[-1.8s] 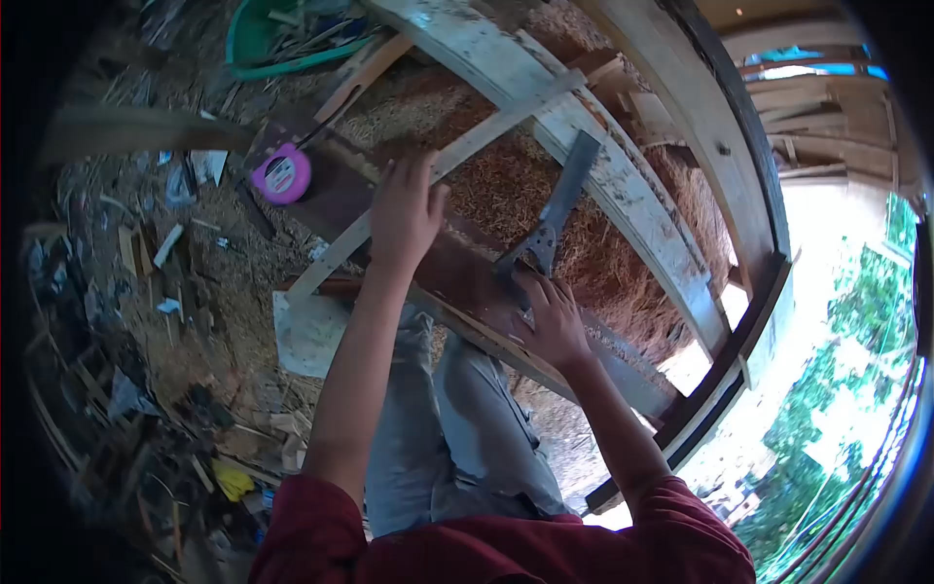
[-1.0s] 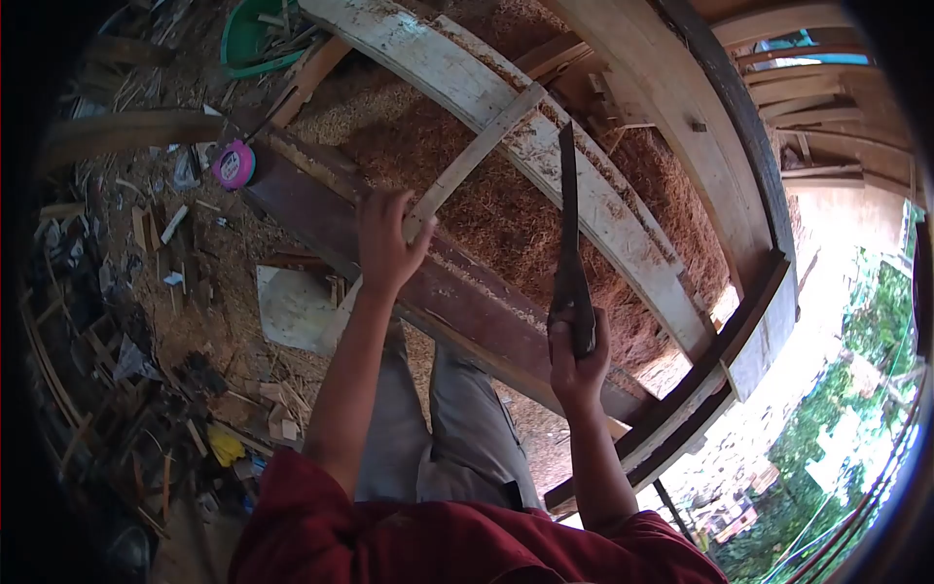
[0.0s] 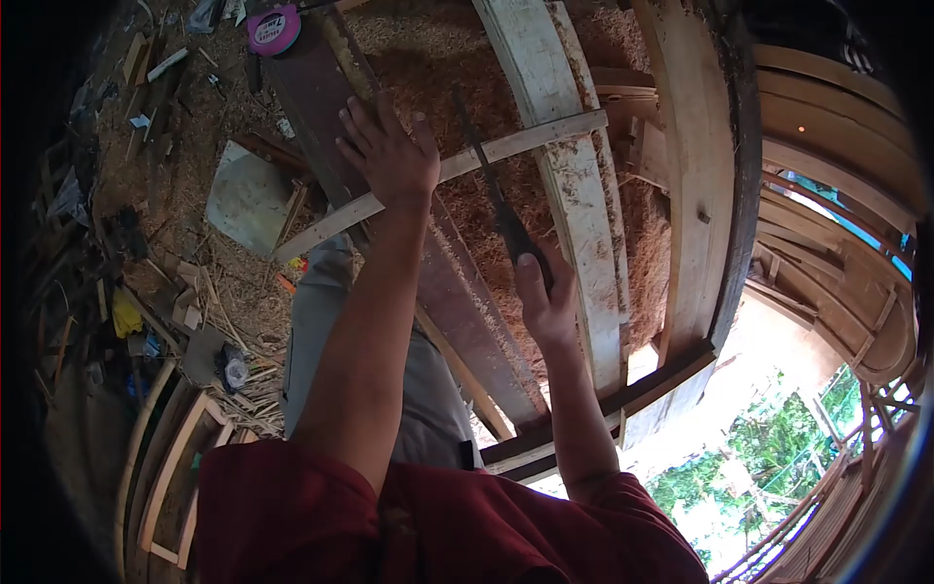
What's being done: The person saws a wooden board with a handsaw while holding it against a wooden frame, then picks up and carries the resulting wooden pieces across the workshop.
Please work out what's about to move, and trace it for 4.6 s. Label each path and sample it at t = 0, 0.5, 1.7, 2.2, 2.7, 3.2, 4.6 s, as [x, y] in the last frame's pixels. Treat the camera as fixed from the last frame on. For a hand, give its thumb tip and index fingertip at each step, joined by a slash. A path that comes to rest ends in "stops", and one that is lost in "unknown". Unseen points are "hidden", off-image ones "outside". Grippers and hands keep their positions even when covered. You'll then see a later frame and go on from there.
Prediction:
handsaw with dark handle: [501, 201] [501, 200] [499, 186] [511, 209] [486, 166] [488, 183] [500, 191]
left hand: [420, 115]/[382, 93] [421, 117]/[387, 99] [421, 130]/[395, 108] [421, 132]/[396, 96] [421, 136]/[371, 103] stops
right hand: [523, 255]/[523, 268] [524, 253]/[526, 258] [525, 229]/[534, 250] [534, 251]/[543, 274] [507, 215]/[506, 172] [512, 233]/[504, 199] [526, 243]/[516, 213]

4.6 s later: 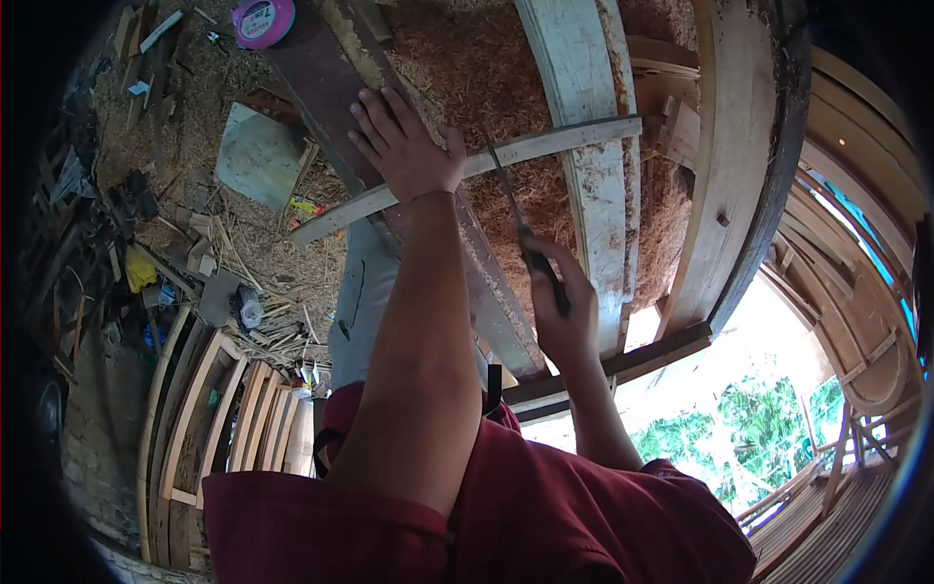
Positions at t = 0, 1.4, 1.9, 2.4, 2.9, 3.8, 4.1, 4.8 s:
handsaw with dark handle: [517, 216] [504, 184] [518, 226] [512, 202] [504, 177] [509, 216] [500, 180] [512, 219]
right hand: [536, 274]/[530, 241] [523, 232]/[515, 197] [532, 274]/[526, 241] [525, 263]/[523, 225] [518, 227]/[516, 190] [529, 274]/[521, 236] [519, 231]/[510, 196] [531, 262]/[523, 229]

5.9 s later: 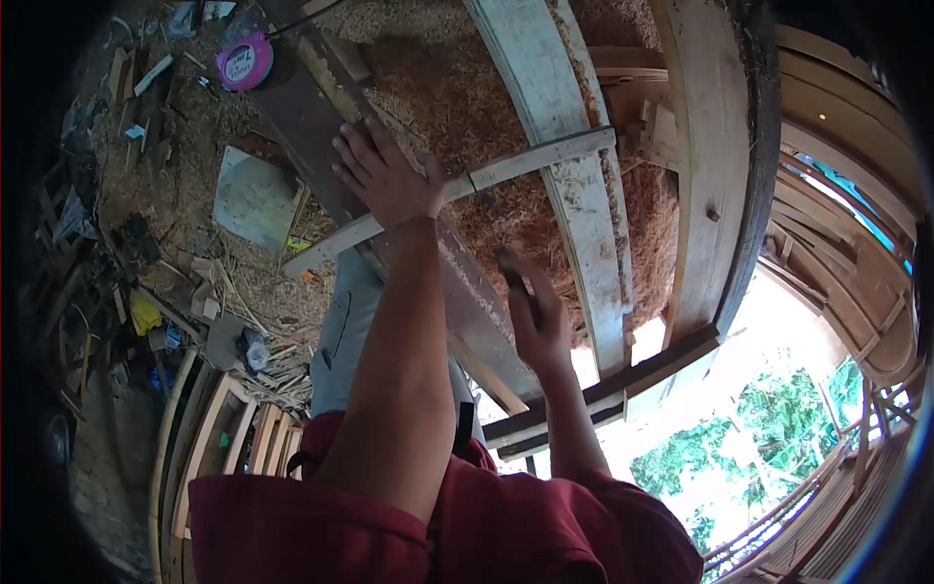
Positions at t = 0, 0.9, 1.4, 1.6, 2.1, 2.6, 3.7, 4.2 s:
handsaw with dark handle: [493, 237] [500, 242] [507, 258] [487, 216] [485, 210] [490, 210] [480, 203] [464, 191]
thin pale wooden strip: [445, 193] [449, 192] [449, 192] [446, 193] [445, 192] [442, 192] [438, 196] [421, 202]
right hand: [515, 277]/[509, 247] [510, 293]/[510, 260] [517, 306]/[516, 275] [505, 268]/[503, 237] [498, 251]/[496, 220] [505, 249]/[500, 221] [498, 241]/[495, 212] [485, 222]/[486, 205]

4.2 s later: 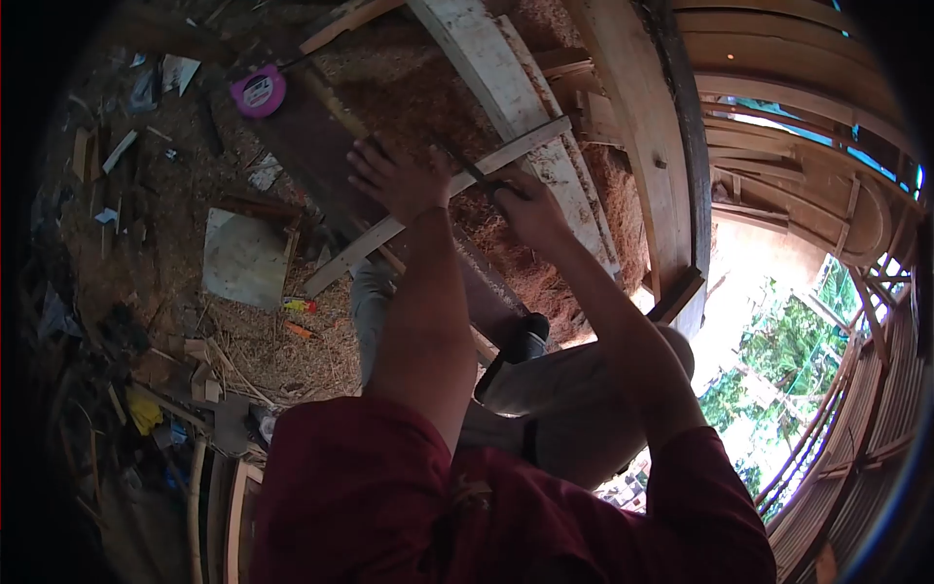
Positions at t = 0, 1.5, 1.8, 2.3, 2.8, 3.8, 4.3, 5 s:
handsaw with dark handle: [473, 172] [488, 217] [487, 213] [486, 211] [494, 222] [511, 241] [500, 227] [519, 237]
thin pale wooden strip: [432, 197] [441, 217] [445, 219] [450, 216] [451, 216] [451, 214] [451, 214] [455, 208]
left hand: [430, 149]/[376, 131] [413, 174]/[371, 165] [428, 177]/[380, 172] [414, 172]/[369, 169] [415, 178]/[371, 170] unknown
right hand: [497, 190]/[490, 182] [499, 233]/[492, 218] [504, 233]/[495, 219] [503, 227]/[490, 212] [518, 247]/[502, 230] [543, 281]/[526, 263] [522, 257]/[514, 236] [541, 268]/[531, 246]

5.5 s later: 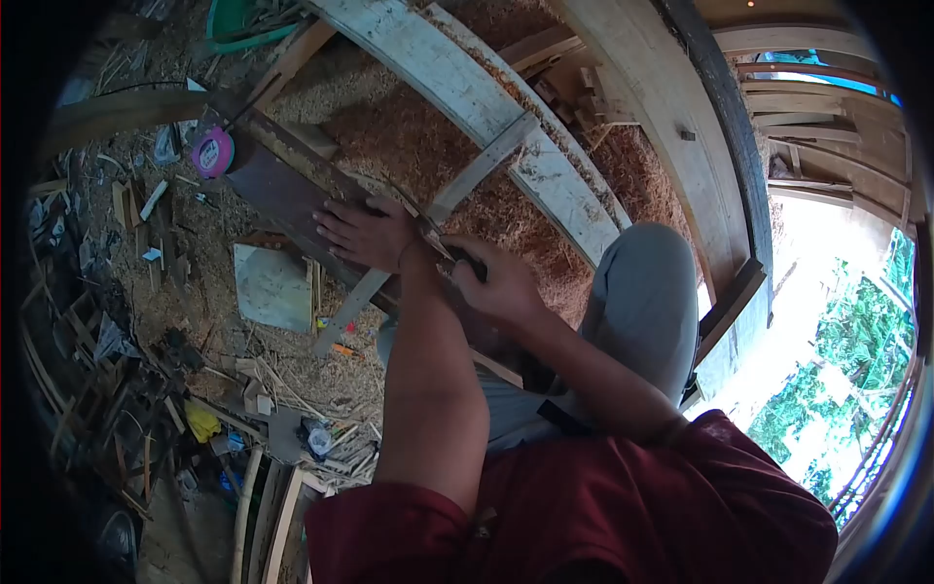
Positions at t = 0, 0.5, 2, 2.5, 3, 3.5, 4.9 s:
handsaw with dark handle: [429, 226] [454, 260] [433, 234] [455, 262] [468, 268] [442, 245] [466, 261]
right hand: [463, 269]/[454, 238] [490, 302]/[484, 258] [467, 263]/[457, 235] [489, 295]/[477, 257] [506, 306]/[492, 270] [475, 287]/[465, 246] [501, 296]/[488, 263]

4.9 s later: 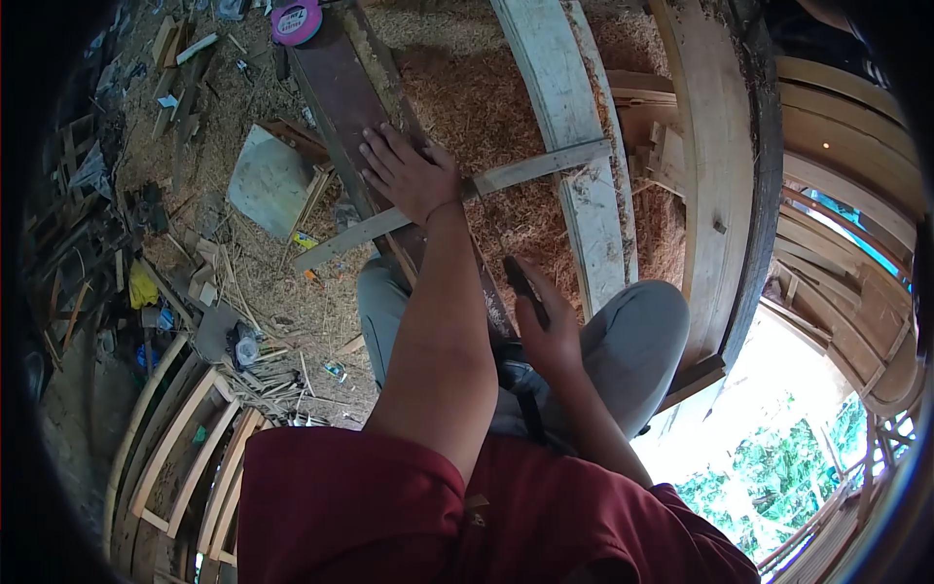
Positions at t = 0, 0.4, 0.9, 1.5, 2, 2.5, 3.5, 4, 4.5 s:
handsaw with dark handle: [501, 245] [502, 247] [494, 237] [484, 221] [496, 239] [498, 242] [478, 198] [495, 236] [496, 239]
right hand: [520, 292]/[520, 256] [522, 296]/[519, 261] [513, 280]/[513, 247] [501, 268]/[505, 237] [512, 290]/[514, 256] [516, 294]/[516, 264] [498, 241]/[496, 211] [513, 290]/[517, 256] [516, 286]/[515, 255]

